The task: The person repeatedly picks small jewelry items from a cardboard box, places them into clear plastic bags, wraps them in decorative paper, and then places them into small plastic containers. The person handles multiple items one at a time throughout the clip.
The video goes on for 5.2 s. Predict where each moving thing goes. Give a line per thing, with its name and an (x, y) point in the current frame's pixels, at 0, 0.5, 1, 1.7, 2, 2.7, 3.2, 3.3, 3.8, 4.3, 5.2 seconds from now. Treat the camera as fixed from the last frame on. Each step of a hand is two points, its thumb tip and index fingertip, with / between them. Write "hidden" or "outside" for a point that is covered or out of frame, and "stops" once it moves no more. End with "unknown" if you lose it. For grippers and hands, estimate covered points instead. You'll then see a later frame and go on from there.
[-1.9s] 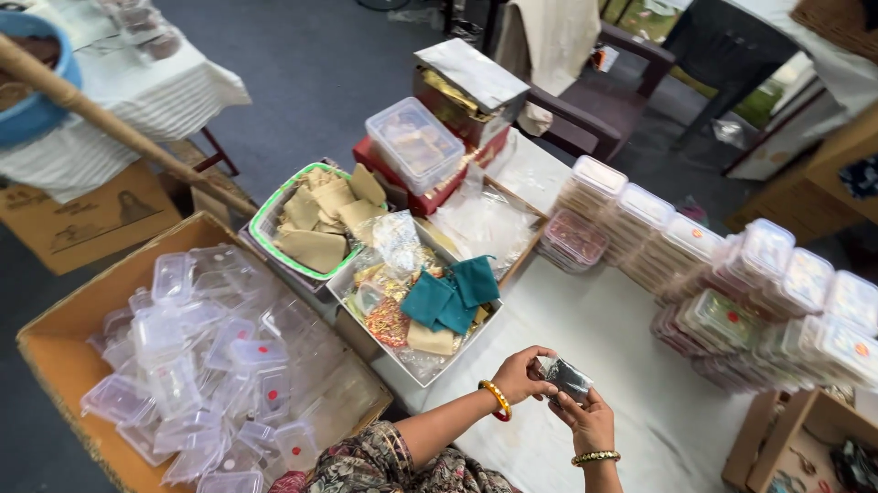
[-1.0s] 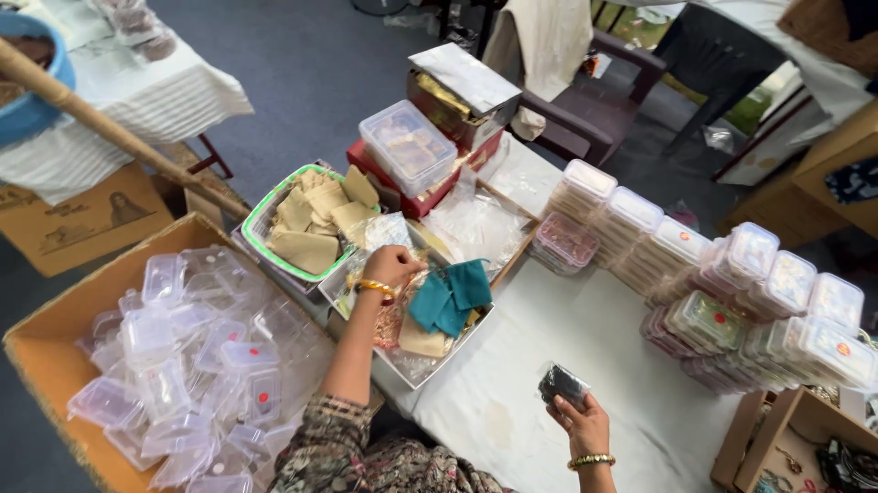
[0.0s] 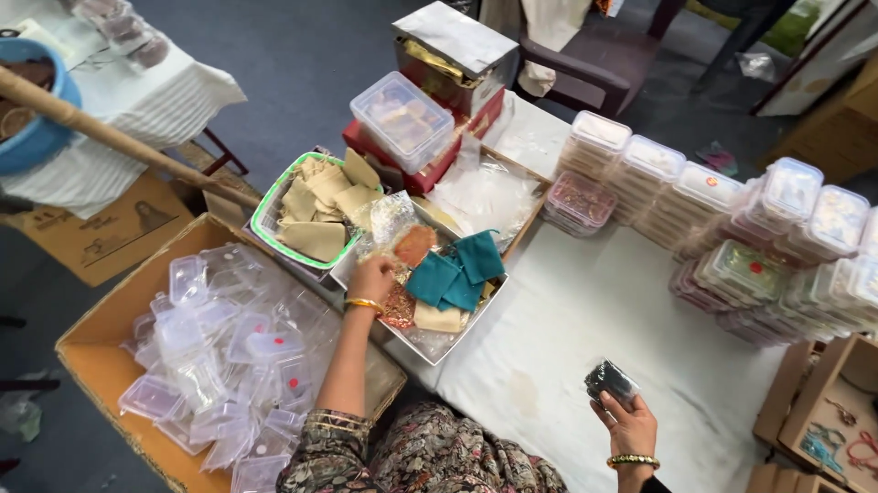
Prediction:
small plastic packet of black jewelry: (610, 383) (604, 377) (658, 413) (655, 423) (691, 431) (660, 413) (653, 379) (638, 366) (615, 373) hidden hidden
gold patterned sheer pouch: hidden hidden (616, 313) (597, 316) (638, 378) (598, 318) (597, 316) (601, 317) (613, 317) (610, 318) (603, 314)
left hand: (390, 272)/(394, 266) (412, 251)/(409, 249) (582, 298)/(585, 290) (580, 344)/(584, 338) (644, 353)/(649, 359) (617, 375)/(625, 356) (614, 351)/(610, 350) (617, 352)/(613, 350) (617, 358)/(615, 353) (616, 363)/(612, 359) (596, 368)/(612, 334)
right hand: (606, 394)/(611, 381) (598, 388)/(604, 375) (650, 419)/(658, 410) (647, 428)/(657, 420) (679, 436)/(691, 429) (653, 418)/(659, 414) (652, 386)/(652, 380) (637, 372)/(640, 369) (616, 370)/(620, 367) (602, 364)/(610, 361) (620, 358)/(621, 348)

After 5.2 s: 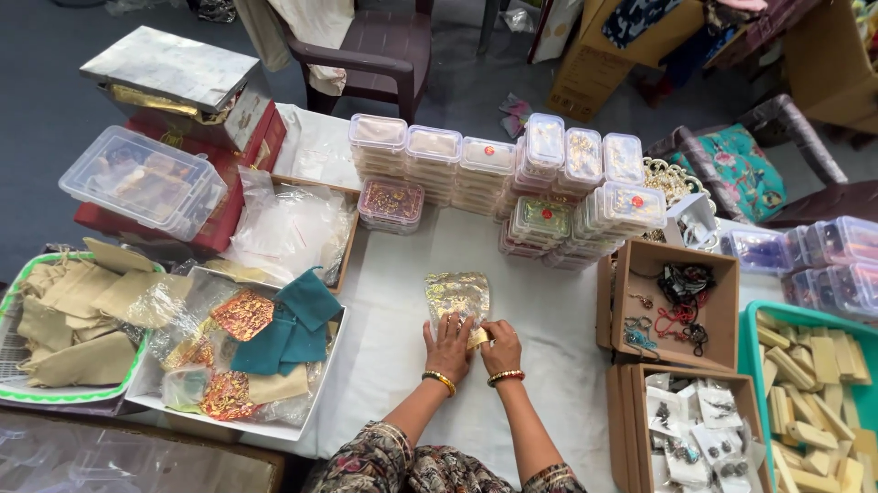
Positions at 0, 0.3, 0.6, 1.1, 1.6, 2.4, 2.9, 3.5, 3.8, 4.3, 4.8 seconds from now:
gold patterned sheer pouch: (457, 301) (465, 312) (449, 340) (485, 308) (487, 297) (477, 296) (453, 339) (449, 346) (453, 344) (449, 358) (463, 380)
left hand: (467, 354)/(469, 318) (444, 324)/(454, 315) (443, 330)/(454, 327) (462, 303)/(478, 286) (458, 298)/(464, 287) (453, 274)/(459, 277) (406, 347)/(420, 344) (418, 350)/(406, 328) (449, 368)/(424, 349) (447, 354)/(440, 348) (464, 378)/(470, 355)
right hand: (484, 336)/(481, 326) (483, 341)/(484, 298) (471, 332)/(477, 327) (510, 297)/(508, 299) (510, 310)/(515, 304) (524, 301)/(523, 301) (478, 367)/(482, 363) (472, 363)/(481, 337) (461, 369)/(465, 363) (451, 381)/(456, 369) (464, 375)/(486, 350)

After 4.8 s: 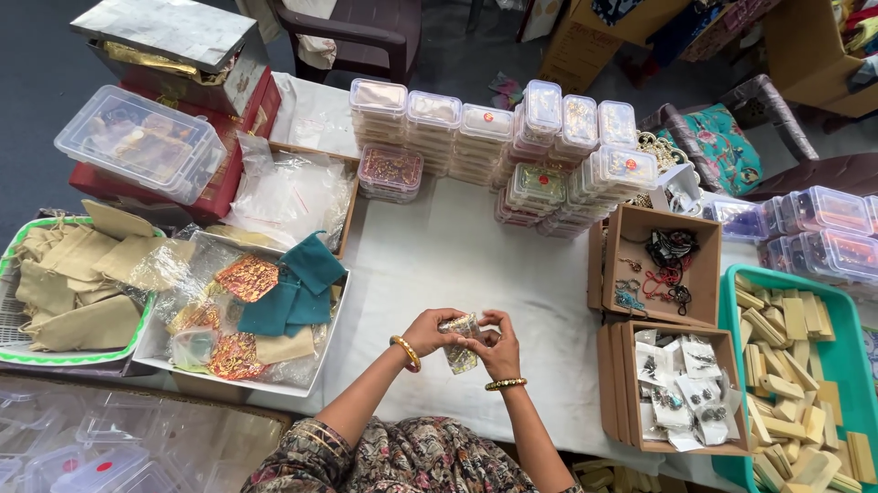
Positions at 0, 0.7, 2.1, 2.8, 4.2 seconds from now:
gold patterned sheer pouch: (462, 342) (437, 341) (416, 331) (488, 326) (442, 343)
small clear hinged plastic container: hidden hidden (104, 426) (386, 285) (445, 330)
left hand: (463, 340)/(468, 319) (423, 340)/(411, 310) (127, 429)/(100, 413) (411, 314)/(419, 310) (434, 328)/(429, 325)
right hand: (463, 338)/(484, 315) (450, 340)/(448, 322) (422, 334)/(423, 315) (488, 334)/(500, 321) (452, 333)/(453, 331)

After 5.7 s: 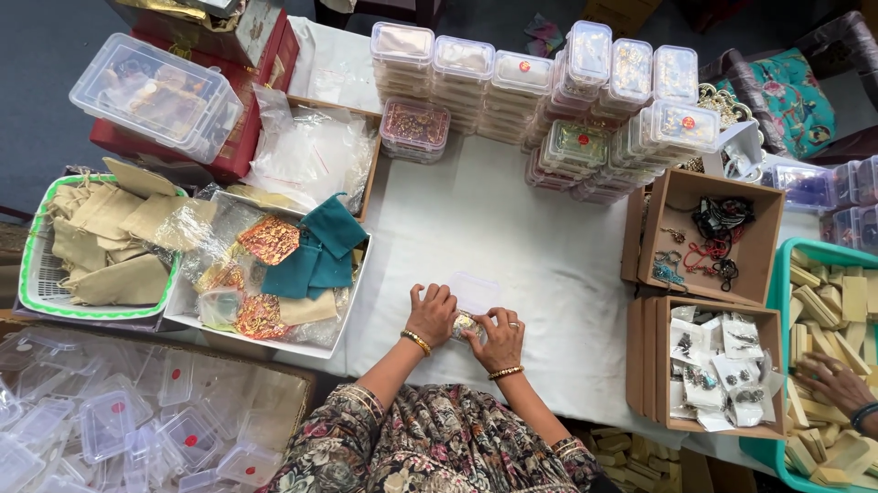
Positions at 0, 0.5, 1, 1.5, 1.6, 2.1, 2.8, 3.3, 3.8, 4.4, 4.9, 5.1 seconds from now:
small clear hinged plastic container: (469, 314) (466, 315) (456, 321) (482, 285) (488, 276) (487, 271) (491, 261) (494, 268) (520, 217) (571, 129) stops
tangle of black and red cord necklaces: (718, 229) (718, 229) (718, 229) (718, 229) (718, 229) (718, 229) (718, 229) (718, 229) (718, 229) (718, 229) (716, 207) (712, 205)
left hand: (455, 313)/(451, 306) (454, 342)/(464, 323) (419, 318)/(422, 308) (464, 301)/(483, 261) (469, 289)/(485, 251) (470, 278)/(485, 248) (473, 276)/(482, 247) (470, 281)/(484, 252) (498, 229)/(493, 195) (557, 137)/(546, 105) (537, 237)/(533, 209) (538, 268)/(537, 244)
right hand: (463, 330)/(475, 319) (475, 315)/(485, 317) (457, 342)/(464, 333) (487, 305)/(489, 271) (492, 294)/(492, 261) (497, 289)/(497, 257) (497, 288)/(506, 258) (499, 290)/(508, 263) (533, 244)/(547, 220) (602, 276)/(607, 263) (704, 215)/(707, 207) (688, 197)/(701, 193)

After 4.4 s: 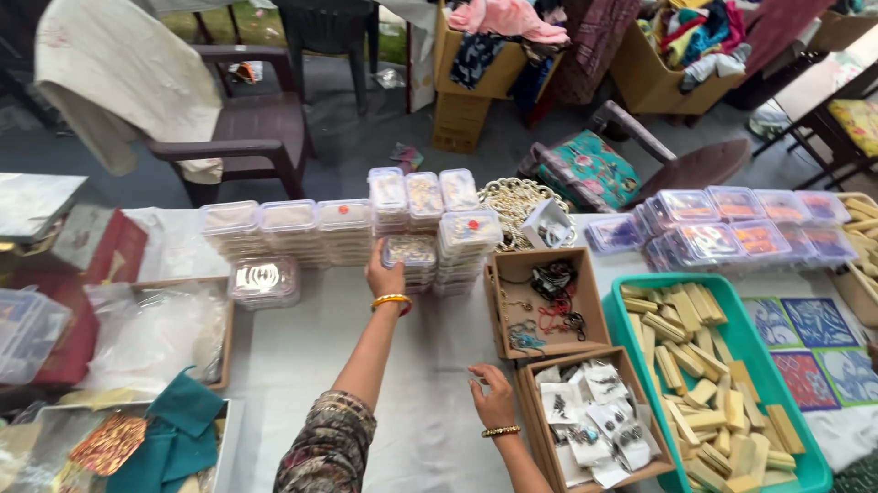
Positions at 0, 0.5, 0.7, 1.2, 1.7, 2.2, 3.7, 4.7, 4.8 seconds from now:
tangle of black and red cord necklaces: (554, 290) (555, 282) (553, 280) (557, 295) (552, 299) (537, 295) (523, 305) (530, 308) (532, 305)
left hand: (400, 263)/(381, 240) (405, 358)/(393, 334) (415, 388)/(407, 365) (435, 384)/(434, 370) (443, 398)/(442, 386) (408, 419)/(409, 409) (436, 418)/(435, 410) stops
right hand: (472, 379)/(471, 365) (544, 293)/(543, 286) (528, 281)/(537, 274) (586, 283)/(587, 280) (589, 298)/(586, 293) (521, 301)/(526, 282) (550, 282)/(547, 276) (559, 273)/(558, 273) (567, 271)/(567, 271)

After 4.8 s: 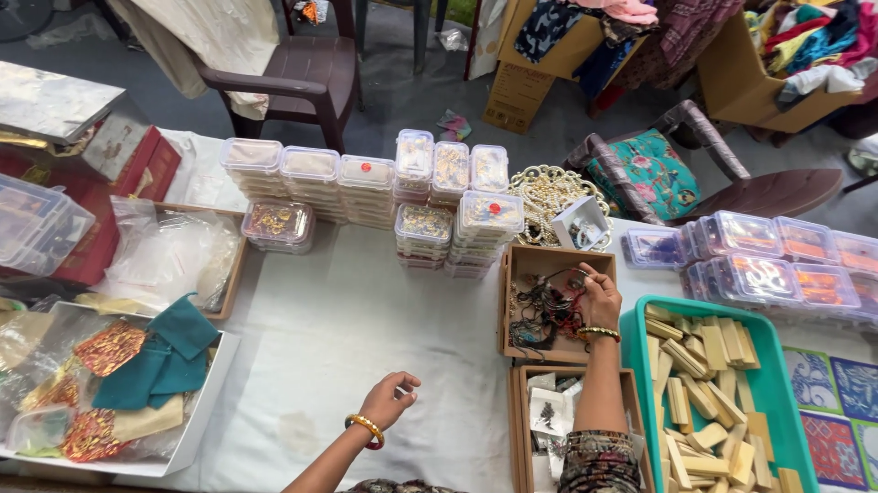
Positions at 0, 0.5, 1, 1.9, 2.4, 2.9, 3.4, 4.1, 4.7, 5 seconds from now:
black cord necklace: (568, 277) (563, 291) (476, 342) (370, 350) (359, 373) (367, 376) (369, 377) (377, 379) (384, 383) (377, 379)
left hand: (416, 396)/(416, 388) (502, 332)/(503, 319) (473, 336)/(477, 329) (362, 332)/(369, 319) (359, 375)/(372, 370) (365, 380)/(373, 378) (372, 376)/(373, 373) (376, 381)/(375, 361) (379, 371)/(385, 366) (376, 376)/(383, 373)
right hand: (589, 278)/(589, 278) (580, 298)/(582, 292) (462, 357)/(471, 302) (373, 377)/(368, 351) (364, 371)/(359, 363) (376, 370)/(370, 361) (379, 390)/(373, 370) (390, 380)/(387, 371) (394, 382)/(403, 362) (386, 379)/(377, 359)

